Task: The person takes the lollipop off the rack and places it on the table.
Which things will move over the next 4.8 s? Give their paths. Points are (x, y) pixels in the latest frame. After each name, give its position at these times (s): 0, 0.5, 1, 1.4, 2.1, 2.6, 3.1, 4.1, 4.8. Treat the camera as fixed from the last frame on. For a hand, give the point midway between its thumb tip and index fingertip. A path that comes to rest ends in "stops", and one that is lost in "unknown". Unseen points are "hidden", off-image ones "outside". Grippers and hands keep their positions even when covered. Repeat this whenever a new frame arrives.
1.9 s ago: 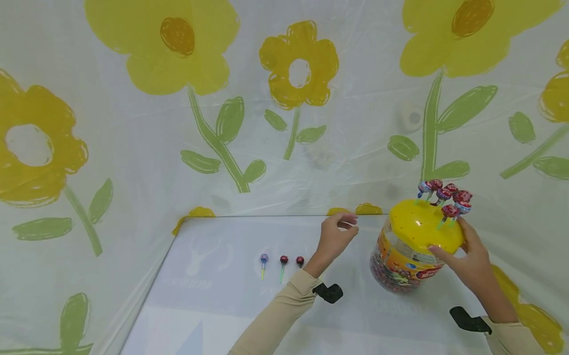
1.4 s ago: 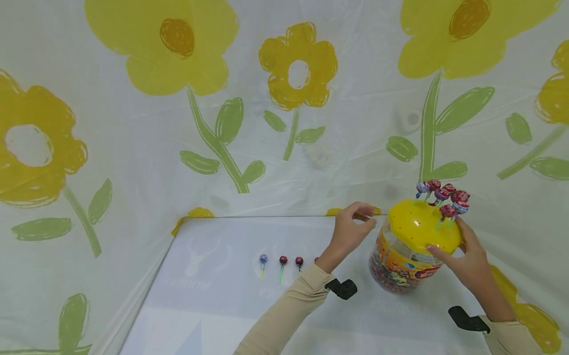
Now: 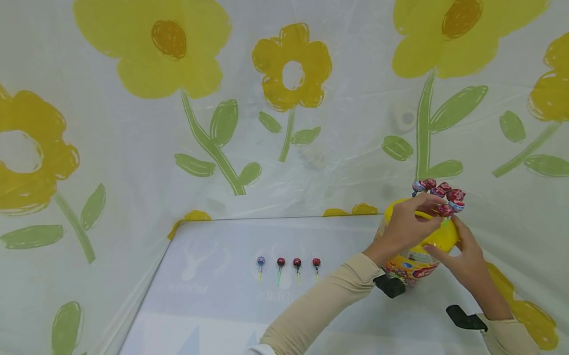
red lollipop with green stick: (445, 210) (445, 208) (436, 203) (413, 200) (393, 199) (378, 204) (364, 221) (343, 246) (335, 258)
left hand: (444, 212) (448, 210) (440, 203) (416, 200) (396, 199) (382, 204) (368, 221) (346, 246) (338, 260)

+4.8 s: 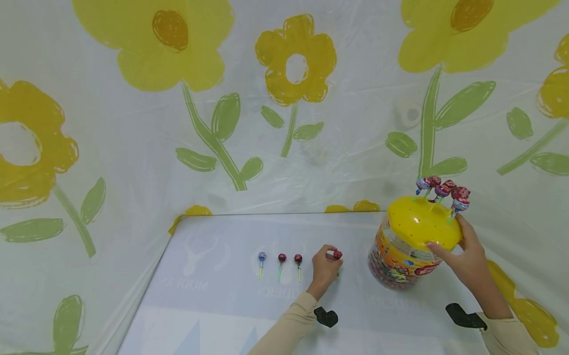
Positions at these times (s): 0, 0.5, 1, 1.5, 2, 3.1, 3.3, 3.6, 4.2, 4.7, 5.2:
blue lollipop with green stick: (423, 183) (423, 183) (423, 183) (423, 183) (423, 183) (423, 183) (423, 183) (423, 184) (422, 184) (423, 176) (399, 187)
left hand: (339, 257) (338, 262) (337, 260) (338, 247) (351, 220) (405, 193) (411, 188) (420, 187) (425, 184) (426, 175) (402, 187)

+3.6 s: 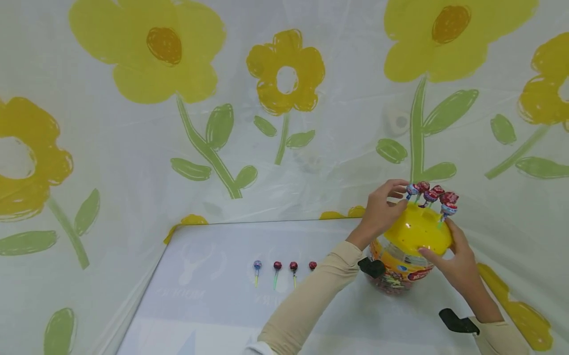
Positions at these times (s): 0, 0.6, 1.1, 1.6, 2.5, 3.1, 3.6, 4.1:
blue lollipop with green stick: (412, 189) (410, 189) (410, 181) (388, 193) (341, 227) (313, 247) (286, 266) (266, 282)
left hand: (409, 192) (413, 188) (413, 180) (390, 192) (344, 227) (316, 249) (289, 267) (268, 284)

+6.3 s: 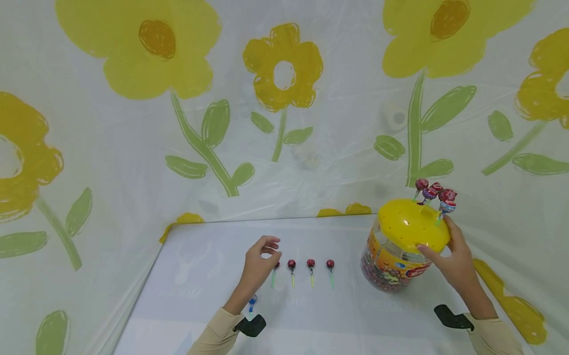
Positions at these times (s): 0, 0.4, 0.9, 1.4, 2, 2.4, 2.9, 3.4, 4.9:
purple lollipop with yellow stick: (429, 193) (429, 193) (429, 193) (429, 193) (429, 193) (429, 193) (429, 193) (430, 193) (371, 199)
left hand: (279, 248) (300, 227) (330, 211) (359, 200) (386, 192) (405, 189) (423, 194) (431, 195) (373, 200)

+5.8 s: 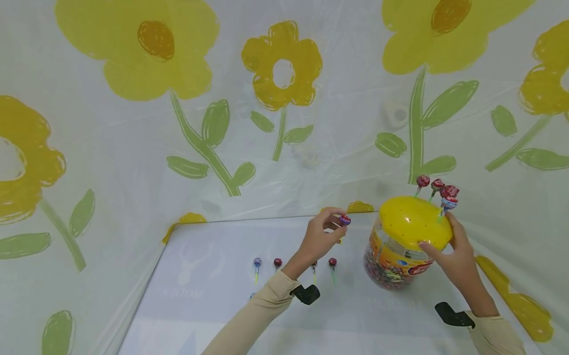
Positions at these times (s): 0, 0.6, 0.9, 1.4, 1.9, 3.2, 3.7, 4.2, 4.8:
purple lollipop with yellow stick: (344, 221) (317, 241) (303, 250) (285, 264) (277, 280) (276, 298) stops
left hand: (346, 222) (319, 242) (305, 252) (287, 266) (277, 283) (273, 302) (274, 291) (285, 268) (304, 248)

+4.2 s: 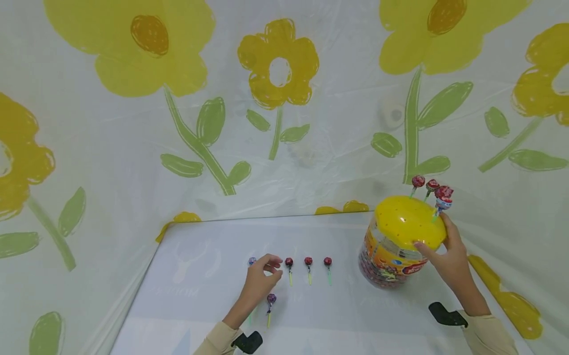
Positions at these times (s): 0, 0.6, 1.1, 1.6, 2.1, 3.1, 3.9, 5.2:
blue and pink lollipop: (444, 203) (444, 203) (444, 203) (444, 203) (444, 203) (444, 203) (445, 206) (406, 205)
left hand: (280, 268) (300, 247) (322, 231) (345, 221) (383, 211) (441, 207) (446, 206) (407, 209)

